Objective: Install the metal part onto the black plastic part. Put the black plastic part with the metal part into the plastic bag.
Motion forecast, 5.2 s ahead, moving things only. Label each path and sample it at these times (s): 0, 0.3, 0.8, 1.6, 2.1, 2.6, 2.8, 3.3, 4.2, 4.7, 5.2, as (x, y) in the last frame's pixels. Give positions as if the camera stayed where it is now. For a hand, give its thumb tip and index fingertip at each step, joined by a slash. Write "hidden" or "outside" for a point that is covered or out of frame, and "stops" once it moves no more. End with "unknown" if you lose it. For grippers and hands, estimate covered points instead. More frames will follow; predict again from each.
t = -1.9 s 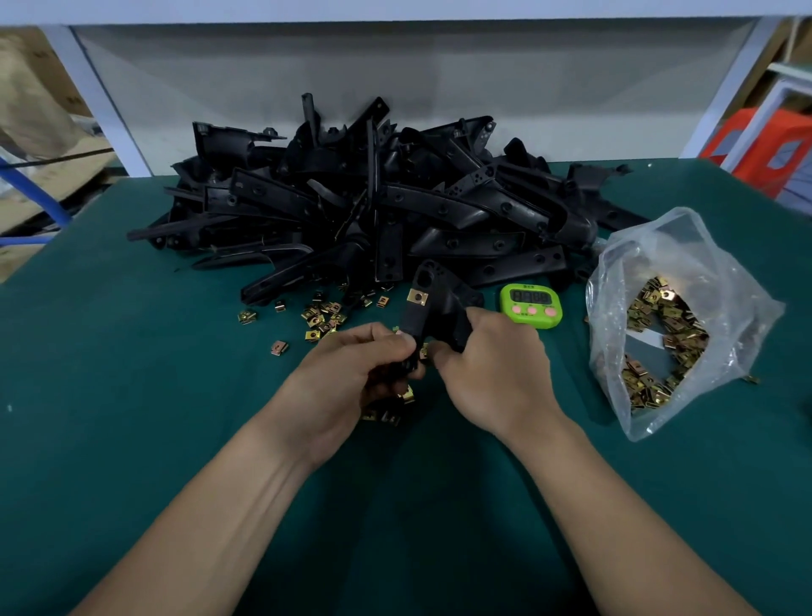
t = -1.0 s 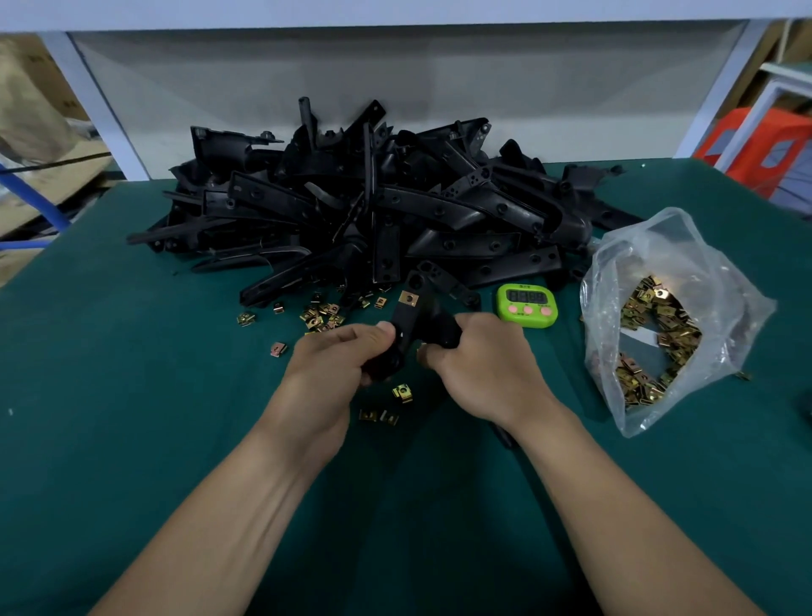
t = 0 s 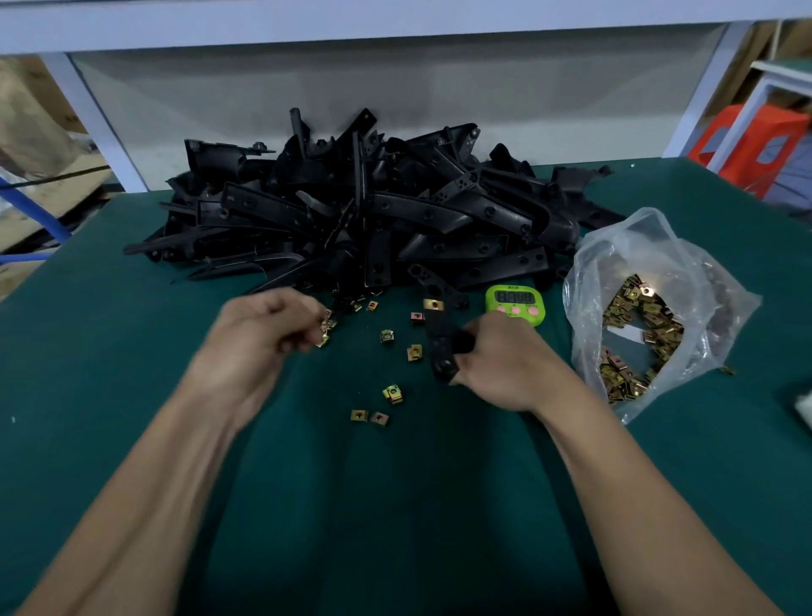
black plastic bracket: (454, 340) (444, 332) (437, 334) (435, 339) (434, 339) (432, 335) (431, 334) (417, 335) outside outside hidden
brass clip nut: (434, 305) (424, 304) (414, 312) (413, 315) (409, 319) (407, 317) (407, 314) (389, 319) outside hidden hidden
brass clip nut: (325, 314) (350, 326) (395, 349) (400, 353) (398, 362) (401, 357) (403, 355) hidden hidden hidden hidden
left hand: (320, 309)/(322, 319) (382, 332)/(372, 355) (392, 338)/(398, 360) (391, 341)/(395, 367) (389, 352)/(401, 369) (418, 349)/(420, 367) (428, 360)/(419, 387) (409, 347)/(393, 290) outside outside outside
right hand: (434, 367)/(458, 380) (425, 346)/(450, 352) (429, 354)/(445, 349) (435, 362)/(445, 359) (427, 361)/(439, 357) (427, 352)/(446, 351) (427, 351)/(444, 348) (419, 355)/(438, 350) outside outside outside

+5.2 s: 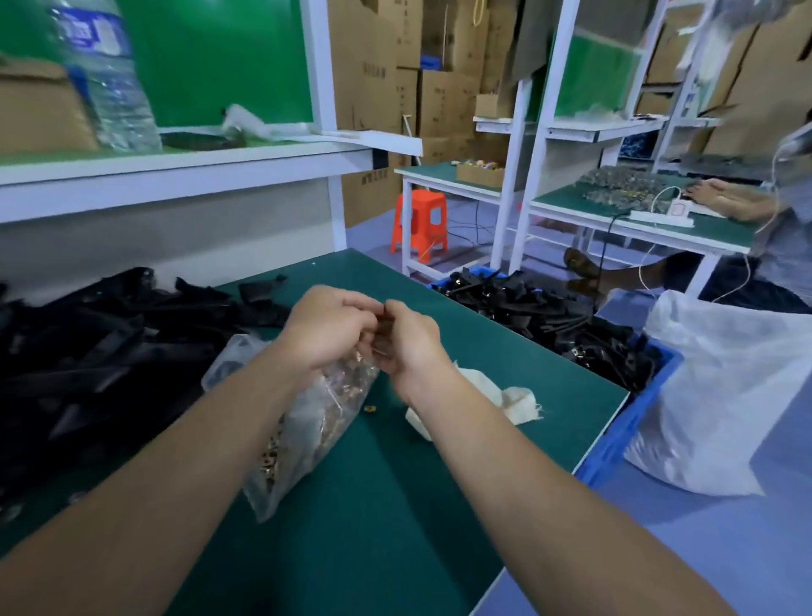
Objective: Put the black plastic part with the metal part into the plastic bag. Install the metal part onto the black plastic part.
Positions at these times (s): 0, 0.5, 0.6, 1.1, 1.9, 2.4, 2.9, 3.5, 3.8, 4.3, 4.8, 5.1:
black plastic bracket: hidden hidden hidden (77, 480) (51, 578) (55, 562) (63, 552) (3, 578) (3, 578) (3, 578) (74, 532) (83, 546)
brass clip nut: hidden outside outside outside outside outside outside outside outside (37, 558) (26, 559) (20, 560)
left hand: (365, 331)/(390, 319) outside outside (10, 573)/(14, 519) outside (30, 610)/(22, 611) outside outside outside (23, 585)/(6, 580) outside outside
right hand: (381, 315)/(366, 318) (70, 439)/(48, 424) (50, 460)/(57, 423) (79, 472)/(48, 462) (93, 576)/(49, 548) (86, 590)/(51, 544) (92, 570)/(67, 539) outside outside (27, 554)/(5, 577) (77, 553)/(112, 496) (109, 546)/(110, 503)

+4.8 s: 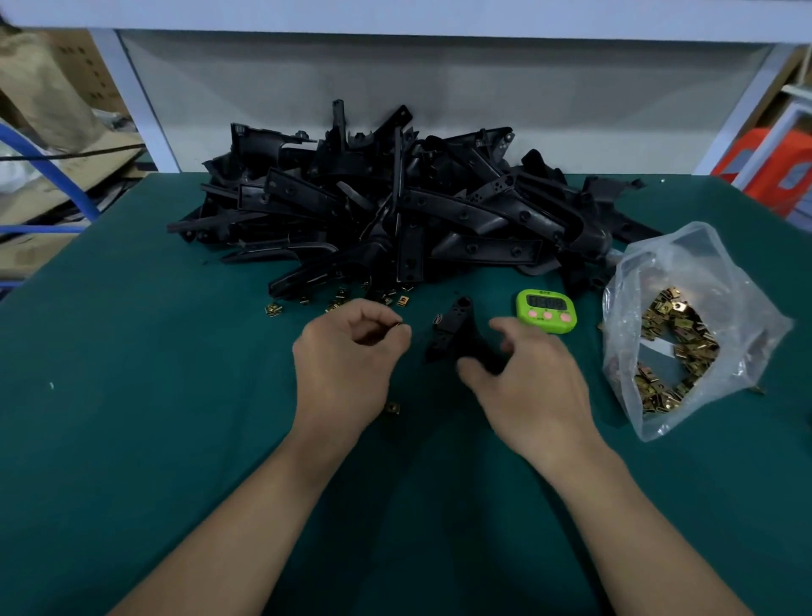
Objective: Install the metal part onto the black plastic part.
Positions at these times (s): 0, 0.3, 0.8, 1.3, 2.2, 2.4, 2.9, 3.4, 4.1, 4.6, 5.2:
black plastic bracket: (469, 340) (465, 354) (475, 351) (468, 354) (466, 359) (467, 359) (451, 349) (457, 352) (471, 338) stops
brass clip nut: (435, 340) (428, 338) (417, 334) (430, 337) (429, 343) (428, 342) (426, 340) (423, 338) (453, 304) stops
brass clip nut: (392, 408) (392, 408) (392, 408) (392, 408) (392, 408) (392, 408) (392, 408) (392, 408) (392, 408) (403, 378) (417, 340)
left hand: (408, 324)/(404, 327) (404, 326)/(402, 310) (409, 334)/(418, 316) (420, 335)/(441, 334) (419, 326)/(434, 351) (430, 339)/(438, 345) (434, 341)/(426, 367) (437, 337)/(433, 364) (354, 333)/(374, 334) (395, 367)/(402, 375) (411, 345)/(420, 331)
right hand: (463, 357)/(486, 326) (475, 365)/(479, 331) (473, 368)/(486, 335) (462, 372)/(464, 333) (458, 375)/(462, 331) (460, 373)/(467, 337) (476, 364)/(470, 349) (452, 370)/(459, 331) (465, 350)/(473, 327) (462, 353)/(469, 330) (469, 353)/(478, 322)

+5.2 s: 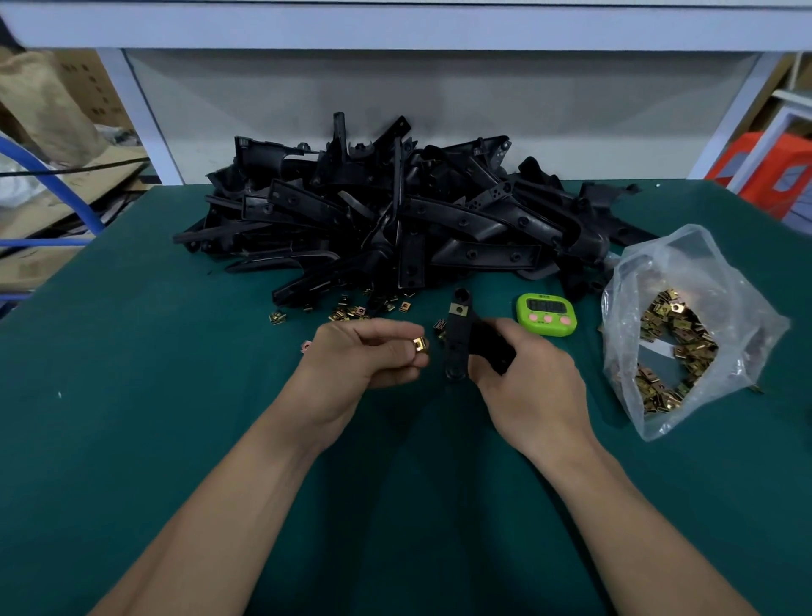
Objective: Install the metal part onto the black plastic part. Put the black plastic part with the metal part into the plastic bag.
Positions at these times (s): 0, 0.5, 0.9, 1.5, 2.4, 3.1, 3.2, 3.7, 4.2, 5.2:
black plastic bracket: (477, 342) (471, 345) (468, 349) (473, 345) (465, 366) (470, 353) (470, 352) (477, 341) (466, 351) outside
brass clip nut: (458, 309) (449, 317) (440, 330) (446, 330) (432, 357) (444, 333) (445, 335) (447, 328) (436, 339) outside
brass clip nut: (420, 344) (429, 362) (430, 375) (430, 364) (429, 395) (440, 376) (440, 378) (448, 369) hidden hidden
left hand: (414, 350)/(423, 335) (427, 375)/(434, 344) (425, 387)/(436, 349) (421, 380)/(426, 342) (417, 410)/(433, 370) (430, 389)/(433, 356) (432, 390)/(433, 357) (475, 376)/(451, 400) (462, 369)/(456, 329) outside
right hand: (471, 356)/(480, 326) (467, 362)/(473, 326) (466, 364)/(468, 320) (476, 360)/(478, 317) (468, 378)/(462, 335) (468, 368)/(467, 324) (468, 368)/(469, 324) (475, 356)/(486, 320) (470, 363)/(472, 336) outside

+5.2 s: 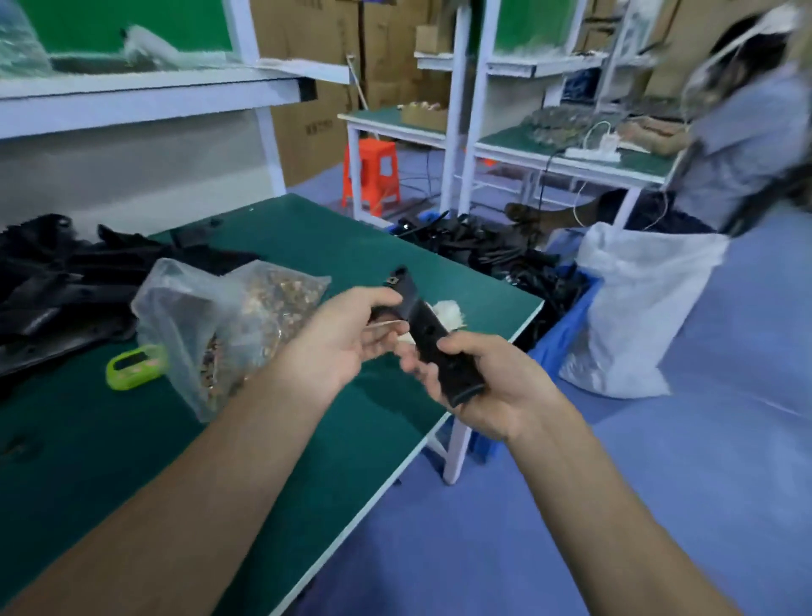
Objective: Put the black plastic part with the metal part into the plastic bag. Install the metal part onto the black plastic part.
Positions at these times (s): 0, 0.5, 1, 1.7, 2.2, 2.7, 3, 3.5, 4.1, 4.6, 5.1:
black plastic bracket: (434, 340) (494, 221) hidden hidden hidden hidden hidden hidden hidden hidden hidden
black plastic bracket: outside outside outside outside outside outside (71, 359) (31, 409) (59, 431) (72, 450) (55, 444)
left hand: (398, 303)/(396, 303) (415, 202)/(406, 235) (342, 205)/(358, 233) outside outside (8, 465)/outside outside/(9, 444) outside outside outside outside
right hand: (432, 350)/(405, 341) (445, 203)/(429, 231) (374, 236)/(391, 260) (36, 374)/(12, 360) (10, 346)/outside outside (61, 378)/(46, 349) (24, 420)/(4, 410) (48, 414)/(33, 400) (99, 417)/(51, 425) (72, 452)/(57, 400)

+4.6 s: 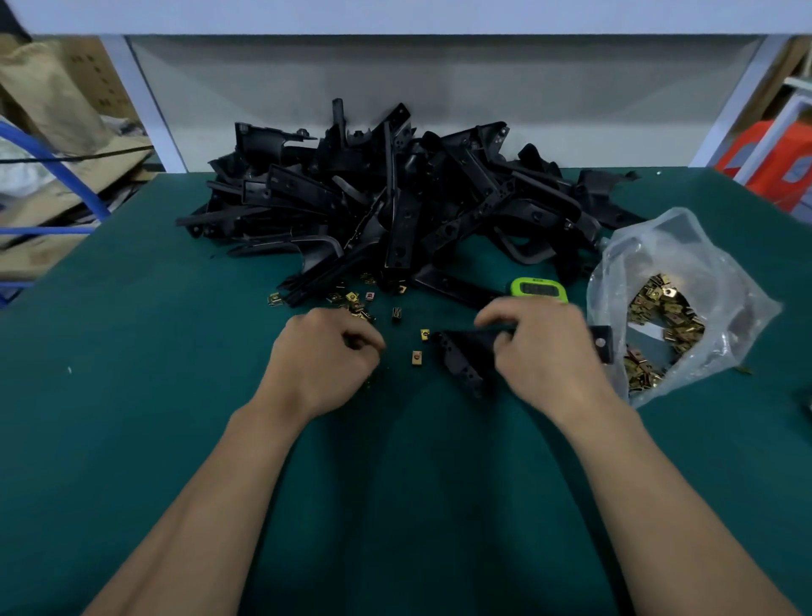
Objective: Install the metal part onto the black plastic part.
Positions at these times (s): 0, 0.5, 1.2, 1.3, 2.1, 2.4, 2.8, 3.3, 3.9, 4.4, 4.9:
black plastic bracket: (488, 353) (470, 335) (468, 333) (468, 333) (456, 342) (456, 343) (456, 341) (446, 332) (444, 333) (484, 332) (481, 335)
brass clip nut: hidden hidden (412, 332) (413, 329) (422, 327) (425, 331) (425, 328) (418, 333) (420, 334) (466, 307) (461, 310)
left hand: (370, 348)/(389, 349) (387, 365)/(389, 364) (416, 344)/(419, 320) (418, 339)/(419, 320) (412, 323)/(418, 321) (415, 326)/(419, 325) (414, 324)/(410, 296) (451, 330)/(409, 268) (447, 332)/(427, 271) (393, 348)/(408, 330) (412, 343)/(416, 339)
right hand: (509, 334)/(477, 319) (472, 348)/(478, 296) (456, 354)/(457, 326) (456, 353)/(456, 328) (476, 358)/(470, 343) (473, 358)/(468, 341) (488, 352)/(476, 342) (482, 355)/(471, 343) (471, 358)/(459, 337) (481, 350)/(476, 323) (477, 351)/(471, 327)

